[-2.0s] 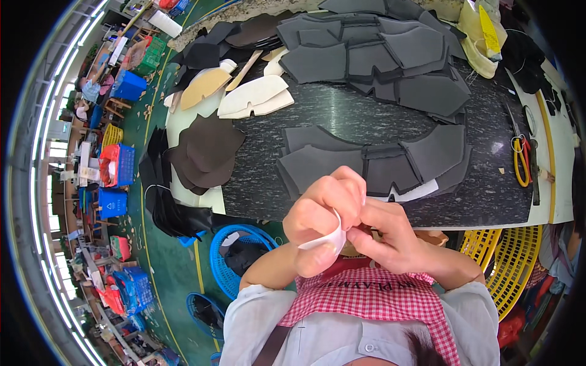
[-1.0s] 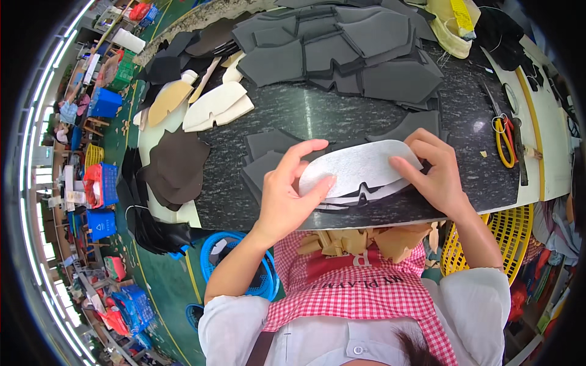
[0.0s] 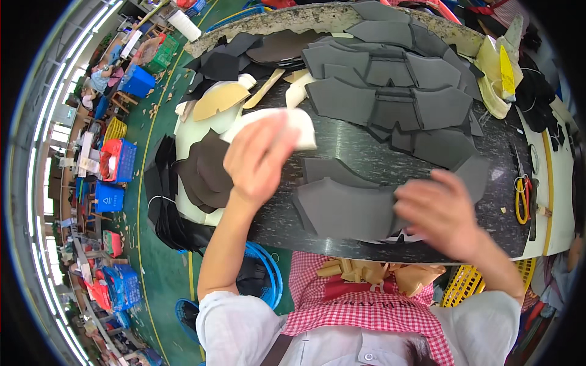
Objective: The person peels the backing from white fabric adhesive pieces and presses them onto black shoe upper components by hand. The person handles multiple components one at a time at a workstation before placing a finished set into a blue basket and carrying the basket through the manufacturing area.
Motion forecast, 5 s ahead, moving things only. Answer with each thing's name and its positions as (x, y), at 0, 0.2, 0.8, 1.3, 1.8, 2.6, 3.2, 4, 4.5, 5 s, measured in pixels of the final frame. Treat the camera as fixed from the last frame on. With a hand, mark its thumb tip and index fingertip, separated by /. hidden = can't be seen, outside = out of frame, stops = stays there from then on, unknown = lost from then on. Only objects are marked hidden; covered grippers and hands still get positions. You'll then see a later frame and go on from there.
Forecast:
white adhesive fabric piece: (275, 126) (320, 176) (379, 263) (368, 300) (418, 215) (405, 215) hidden hidden hidden hidden
white adhesive fabric piece: hidden (270, 123) (270, 123) (270, 123) (270, 123) (272, 121) (275, 144) (333, 205) (398, 278) (412, 203)
black shoe upper: (389, 210) (415, 212) (396, 200) (396, 200) (396, 200) (396, 200) hidden hidden hidden hidden
black shoe upper: (396, 110) (396, 110) (396, 110) (396, 110) (396, 110) (410, 133) (386, 202) (408, 205) stops
tan backing paper: hidden hidden (392, 265) (410, 288) hidden hidden hidden hidden hidden hidden
tan backing paper: hidden hidden hidden hidden hidden hidden hidden (368, 247) (399, 262) (427, 276)
left hand: (286, 141)/(294, 127) (353, 213)/(369, 206) (354, 260)/(357, 254) (369, 326)/(376, 291) (380, 217)/(386, 181) (286, 132)/(284, 124) (294, 160)/(302, 156) (290, 182)/(338, 156) (392, 297)/(400, 255) (371, 211)/(384, 198)
right hand: (411, 223)/(402, 194) (395, 241)/(393, 214) (397, 272)/(403, 279) (396, 309)/(407, 290) (435, 217)/(446, 218) (436, 155)/(426, 127) (367, 202)/(363, 188) (383, 278)/(394, 279) (412, 283)/(419, 277) (430, 206)/(441, 209)

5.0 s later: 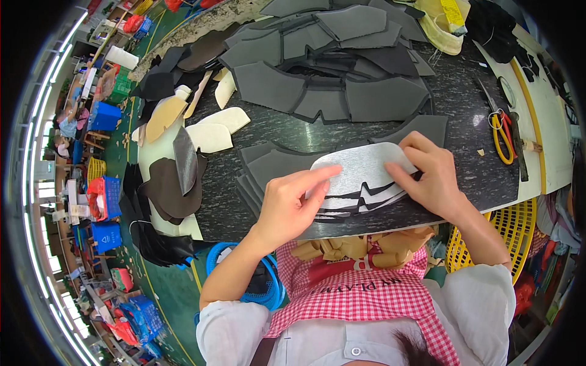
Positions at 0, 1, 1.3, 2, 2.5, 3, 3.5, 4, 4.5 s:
white adhesive fabric piece: (207, 137) (207, 137) (207, 137) (199, 139) (241, 162) (304, 261) (221, 252) (346, 197) (337, 196)
stack of black shoe uppers: (348, 195) (155, 201) (180, 314) hidden hidden hidden hidden hidden hidden
black shoe upper: hidden hidden hidden (336, 180) (322, 192) stops
left hand: (321, 186)/(332, 170) (176, 244)/(157, 226) (184, 316)/(181, 312) (232, 159)/(226, 146) (289, 195)/(295, 183) (344, 271)/(319, 250) (234, 261)/(234, 242) (318, 211)/(308, 170) (232, 149)/(226, 129)
right hand: (388, 166)/(403, 167) (375, 118)/(359, 57) (336, 96)/(314, 78) (357, 210)/(333, 201) (321, 195)/(316, 195) (322, 250)/(346, 253) (359, 270)/(364, 258) (383, 196)/(398, 194) (358, 96)/(369, 85)

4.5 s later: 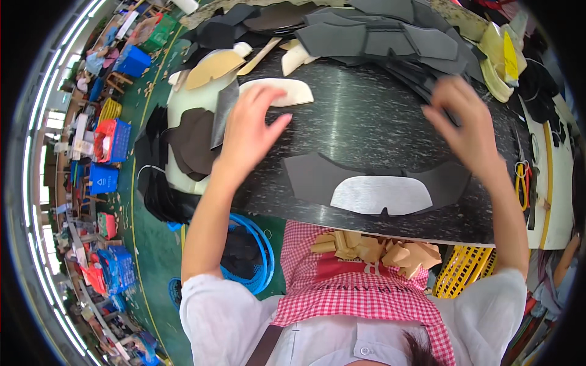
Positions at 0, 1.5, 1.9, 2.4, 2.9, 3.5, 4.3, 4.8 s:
white adhesive fabric piece: (279, 91) (379, 237) (370, 242) (398, 186) (394, 188) (394, 188) hidden hidden
white adhesive fabric piece: hidden (284, 91) (284, 91) (284, 91) (298, 86) (267, 100) (397, 225) (389, 241)
black shoe upper: hidden (394, 46) (394, 46) (394, 46) (399, 47) (411, 137) (408, 165) (408, 165)
tan backing paper: hidden (398, 242) (405, 261) (421, 256) hidden hidden hidden hidden
left hand: (288, 118)/(289, 96) (352, 252)/(371, 230) (369, 286)/(390, 236) (377, 187)/(381, 141) (304, 104)/(303, 91) (277, 110)/(277, 107) (392, 257)/(392, 208) (391, 290)/(392, 238)
right hand: (428, 110)/(440, 105) (397, 256)/(409, 258) (392, 275)/(403, 260) (427, 191)/(439, 196) (394, 60)/(389, 41) (423, 160)/(417, 137) (399, 230)/(418, 231) (399, 277)/(411, 261)

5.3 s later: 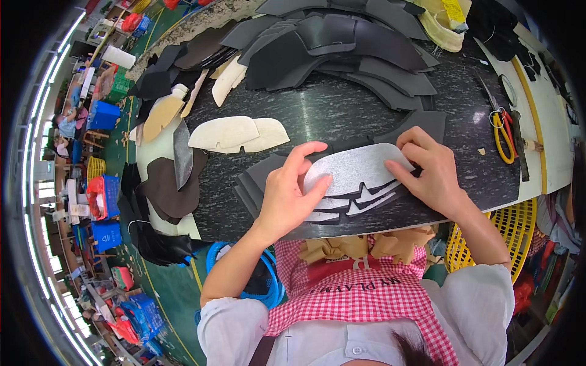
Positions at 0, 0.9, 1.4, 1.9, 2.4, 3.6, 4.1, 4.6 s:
white adhesive fabric piece: (357, 168) (338, 156) stops
white adhesive fabric piece: (224, 132) (226, 130) (221, 148) (275, 197) (354, 204) (382, 188) (299, 208) (299, 208)
black shoe upper: (328, 37) (314, 41) (346, 164) (394, 167) (394, 167) (383, 170) (297, 193) (297, 193)
left hand: (325, 181)/(320, 149) (252, 144)/(248, 129) (227, 153)/(230, 142) (313, 256)/(296, 184) (339, 316)/(327, 236) (351, 214)/(345, 172) (295, 169)/(295, 145) (277, 103)/(277, 85)
right hand: (391, 164)/(405, 159) (323, 45)/(319, 35) (347, 145)/(351, 138) (333, 228)/(332, 223) (351, 272)/(373, 265) (408, 177)/(421, 166) (400, 127)/(417, 119) (337, 71)/(322, 19)

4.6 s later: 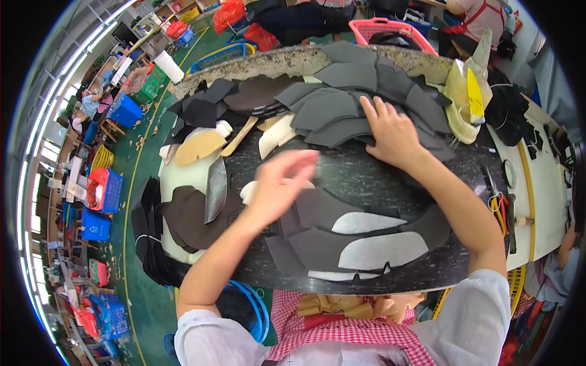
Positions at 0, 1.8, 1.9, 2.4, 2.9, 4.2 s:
white adhesive fabric piece: hidden hidden hidden (323, 331) (332, 263) hidden
white adhesive fabric piece: (252, 190) (252, 190) (252, 190) (252, 190) hidden (347, 314)
black shoe upper: hidden hidden (322, 304) (321, 325) (327, 255) hidden
black shoe upper: hidden (352, 149) (352, 149) (352, 149) (339, 196) (350, 228)
pile of black shoe uppers: (366, 101) (337, 102) stops
left hand: (314, 172)/(315, 155) (307, 315)/(313, 305) (320, 323)/(322, 301) (318, 328)/(329, 301) (302, 234)/(288, 203) (356, 334)/(348, 310)
right hand: (364, 150)/(363, 100) (369, 198)/(365, 183) (365, 169)/(353, 149) (415, 88)/(408, 68) (376, 239)/(352, 225) (345, 317)/(356, 317)

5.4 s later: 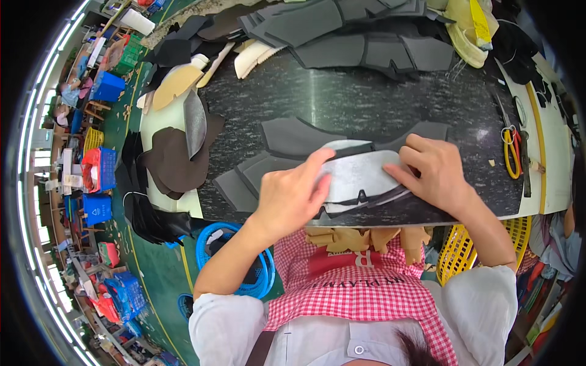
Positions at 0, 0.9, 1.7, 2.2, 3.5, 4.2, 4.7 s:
white adhesive fabric piece: hidden hidden hidden (189, 57) hidden (347, 251) (288, 251)
bunch of white adhesive pieces: (215, 64) (215, 64) (276, 67) (217, 108) (213, 103) stops
black shoe upper: (383, 51) (371, 51) (269, 219) (216, 233) stops
left hand: (322, 181)/(324, 151) (161, 96)/(157, 91) (269, 75)/(269, 73) (178, 81)/(178, 78) (416, 228)/(403, 176) (354, 285)/(347, 243) (251, 295)/(263, 236)
right hand: (395, 165)/(415, 160) (380, 75)/(374, 60) (356, 138)/(352, 134) (274, 63)/(272, 75) (414, 185)/(431, 183) (373, 276)/(364, 245) (304, 249)/(313, 245)

